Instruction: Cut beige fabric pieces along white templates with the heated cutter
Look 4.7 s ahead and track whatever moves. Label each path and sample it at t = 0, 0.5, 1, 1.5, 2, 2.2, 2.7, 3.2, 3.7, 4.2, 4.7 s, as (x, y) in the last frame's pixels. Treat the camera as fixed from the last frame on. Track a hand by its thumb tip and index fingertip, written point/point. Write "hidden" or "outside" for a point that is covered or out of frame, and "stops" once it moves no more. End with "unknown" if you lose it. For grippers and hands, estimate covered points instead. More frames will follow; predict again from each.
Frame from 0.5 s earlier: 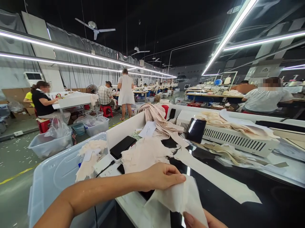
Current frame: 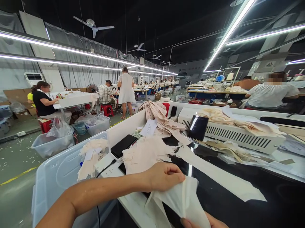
curved beige fabric piece: (183, 198) (199, 190) (210, 222) (206, 225) (206, 219) (205, 217) (204, 216) stops
left hand: (186, 178)/(180, 183) (200, 178)/(198, 183) outside outside outside outside outside outside outside outside outside

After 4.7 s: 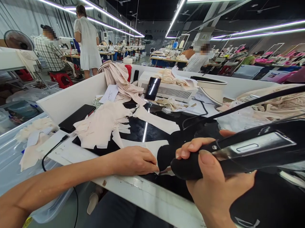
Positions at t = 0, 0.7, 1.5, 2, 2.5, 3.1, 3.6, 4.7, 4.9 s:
curved beige fabric piece: (150, 148) (150, 148) (149, 148) (149, 147) (147, 163) (140, 170) stops
black corded heated cutter: (241, 152) (242, 151) (238, 147) (237, 148) (274, 148) (236, 130) (238, 129) (234, 128) (234, 128)
left hand: (155, 170)/(156, 172) (155, 170)/(155, 172) (154, 170)/(155, 171) (153, 170)/(157, 168) (143, 178)/(144, 179) (160, 164)/(164, 162) (158, 164)/(159, 160) (159, 161)/(159, 158) (158, 161)/(159, 159)
right hand: (194, 142)/(218, 132) (196, 139)/(222, 130) (192, 138)/(219, 129) (188, 138)/(214, 131) (210, 134)/(236, 130) (197, 123)/(210, 125) (196, 124)/(214, 125) (194, 123)/(211, 124) (193, 123)/(211, 125)

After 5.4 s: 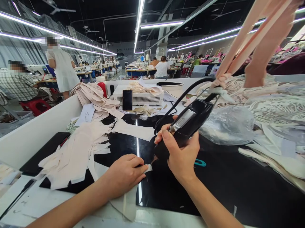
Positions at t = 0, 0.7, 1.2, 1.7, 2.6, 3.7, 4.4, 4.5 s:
curved beige fabric piece: (129, 190) (129, 190) (130, 191) (132, 188) (138, 188) (137, 190) stops
black corded heated cutter: (184, 126) (183, 127) (187, 131) (190, 133) (181, 126) (188, 133) (193, 132) (195, 134)
left hand: (146, 172)/(146, 169) (146, 172)/(147, 169) (145, 172)/(148, 169) (139, 172)/(142, 175) (140, 173)/(143, 175) (138, 172)/(143, 175) (137, 171)/(143, 171) (133, 173)/(142, 171)
right hand: (158, 127)/(170, 126) (158, 128)/(168, 127) (160, 132)/(175, 127) (160, 134)/(176, 129) (152, 129)/(166, 126) (157, 134)/(173, 127) (161, 133)/(178, 128) (161, 134)/(180, 128)

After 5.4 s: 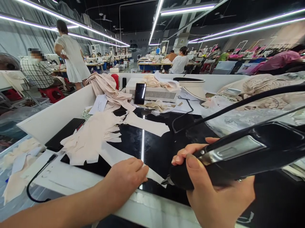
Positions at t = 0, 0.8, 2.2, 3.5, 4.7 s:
curved beige fabric piece: (131, 161) (133, 162) (133, 163) (142, 162) (137, 161)
black corded heated cutter: (234, 157) (204, 135) (188, 127) (218, 133) (223, 145)
left hand: (143, 177)/(143, 176) (160, 218)/(154, 175) (157, 209)/(150, 176) (134, 169)/(135, 168) (151, 184)/(152, 189)
right hand: (181, 145)/(206, 141) (168, 130)/(185, 127) (155, 125)/(176, 121) (176, 129)/(196, 123) (177, 143)/(197, 136)

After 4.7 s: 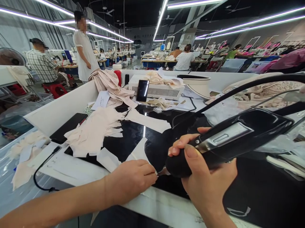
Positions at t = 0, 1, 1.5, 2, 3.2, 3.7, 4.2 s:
curved beige fabric piece: (138, 156) (139, 154) (142, 154) (142, 154) (146, 167) (149, 168) (149, 169)
black corded heated cutter: (225, 141) (224, 140) (210, 132) (201, 126) (209, 137) (208, 135) (207, 132)
left hand: (151, 178)/(151, 183) (151, 177)/(153, 174) (151, 179)/(154, 174) (151, 181)/(155, 173) (150, 187)/(151, 173) (151, 193)/(152, 174) (151, 194)/(152, 175)
right hand: (178, 138)/(199, 131) (179, 133)/(201, 126) (171, 129)/(190, 124) (166, 125)/(183, 120) (171, 130)/(191, 124) (170, 128)/(190, 123) (167, 127)/(189, 122)

